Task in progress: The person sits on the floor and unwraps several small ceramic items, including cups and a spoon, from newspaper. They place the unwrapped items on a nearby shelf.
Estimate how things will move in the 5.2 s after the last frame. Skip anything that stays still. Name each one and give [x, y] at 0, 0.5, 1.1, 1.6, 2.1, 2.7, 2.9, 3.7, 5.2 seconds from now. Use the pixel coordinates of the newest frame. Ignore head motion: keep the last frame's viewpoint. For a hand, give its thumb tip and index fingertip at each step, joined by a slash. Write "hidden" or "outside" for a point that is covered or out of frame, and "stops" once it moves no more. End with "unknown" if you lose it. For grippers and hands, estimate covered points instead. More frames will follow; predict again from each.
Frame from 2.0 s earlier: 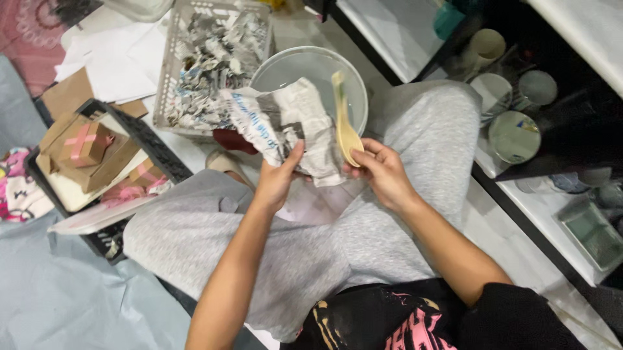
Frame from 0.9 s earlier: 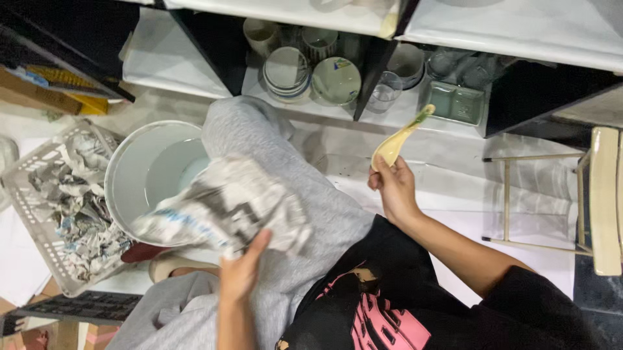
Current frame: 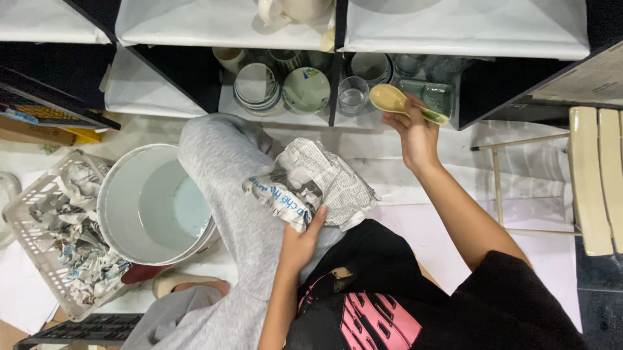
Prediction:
yellow ceramic soup spoon: [404, 103] [383, 72] stops
newspaper sheet with blue headline: [313, 185] [337, 198] [328, 191] [220, 225] [141, 235] [139, 227] [150, 225] [174, 241] [201, 248]
left hand: [322, 211]/[319, 198] [333, 215]/[333, 218] [320, 212]/[309, 189] [202, 250]/[193, 235] [138, 266]/[132, 255] [136, 271]/[101, 281] [192, 258]/[110, 262] [176, 257]/[132, 244] [199, 253]/[189, 241]
right hand: [407, 105]/[402, 95] [393, 73]/[386, 69] [388, 76]/[406, 51] [238, 215]/[225, 154] [171, 216]/[160, 181] [184, 223]/[165, 203] [188, 236]/[172, 225] [178, 177]/[176, 151] [184, 244]/[179, 233]

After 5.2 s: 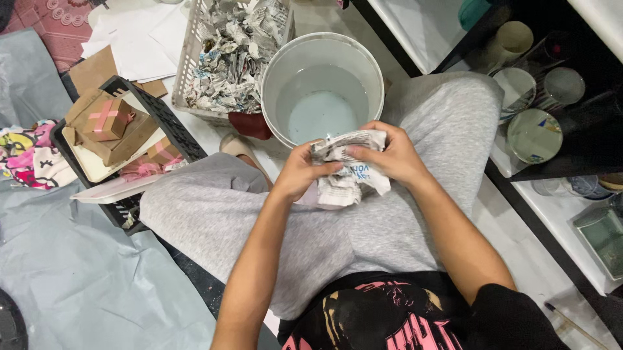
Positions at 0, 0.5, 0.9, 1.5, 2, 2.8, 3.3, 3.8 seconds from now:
newspaper sheet with blue headline: [349, 167] [343, 180] [336, 202] [329, 164] [297, 162] [226, 69] hidden hidden
left hand: [338, 167]/[337, 150] [316, 200]/[335, 178] [329, 208]/[341, 205] [321, 169]/[335, 167] [294, 152]/[307, 152] [125, 46]/[124, 37] [112, 29]/[117, 29] [133, 35]/[134, 33]
right hand: [350, 153]/[352, 140] [350, 173]/[352, 173] [340, 192]/[336, 188] [336, 162]/[328, 147] [309, 181]/[296, 161] [242, 78]/[232, 67] [196, 117]/[194, 113] [174, 113]/[177, 107]

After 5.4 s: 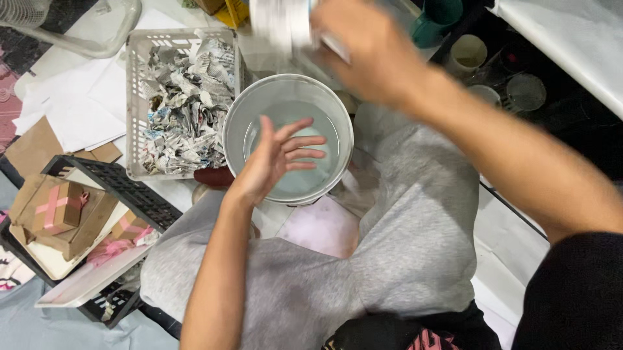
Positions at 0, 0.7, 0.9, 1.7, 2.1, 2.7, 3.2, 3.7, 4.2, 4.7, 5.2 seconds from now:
crumpled newspaper wrapper with teal patch: hidden [347, 226] [346, 223] [331, 225] [349, 240] [346, 233] [349, 223] [343, 225] [349, 225] [351, 229] [349, 233]
left hand: [269, 124]/[309, 122] [345, 225]/[338, 187] [343, 222]/[337, 189] [307, 201]/[320, 185] [338, 223]/[333, 185] [317, 210]/[320, 181] [295, 206]/[322, 185] [303, 212]/[328, 187] [314, 201]/[337, 187] [321, 202]/[333, 185] [322, 199]/[344, 190]

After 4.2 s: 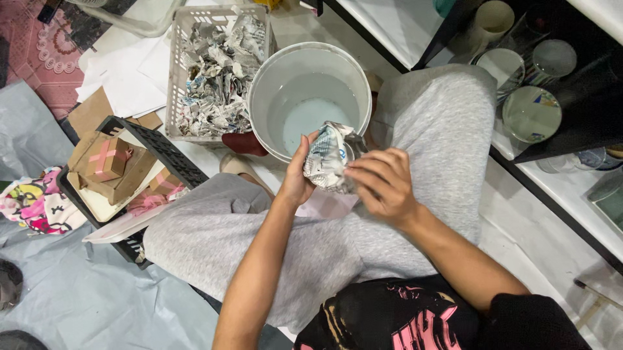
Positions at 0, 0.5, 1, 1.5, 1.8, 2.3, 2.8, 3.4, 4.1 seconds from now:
crumpled newspaper wrapper with teal patch: [333, 157] [337, 165] [337, 171] [350, 166] [347, 167] [338, 168] [335, 172] [335, 179] [345, 174]
small white ceramic cup: hidden hidden hidden hidden hidden [333, 179] [339, 177] [346, 176] [353, 177]
left hand: [301, 137]/[327, 129] [308, 138]/[323, 127] [312, 141]/[336, 135] [327, 145]/[349, 143] [328, 155]/[351, 156] [316, 153]/[338, 154] [325, 153]/[345, 154] [331, 155]/[351, 156] [329, 158]/[341, 157]
right hand: [358, 180]/[351, 173] [334, 195]/[336, 173] [324, 222]/[318, 196] [338, 190]/[336, 172] [337, 191]/[337, 168] [325, 209]/[342, 154] [328, 203]/[348, 149] [333, 212]/[358, 148] [376, 204]/[384, 181]

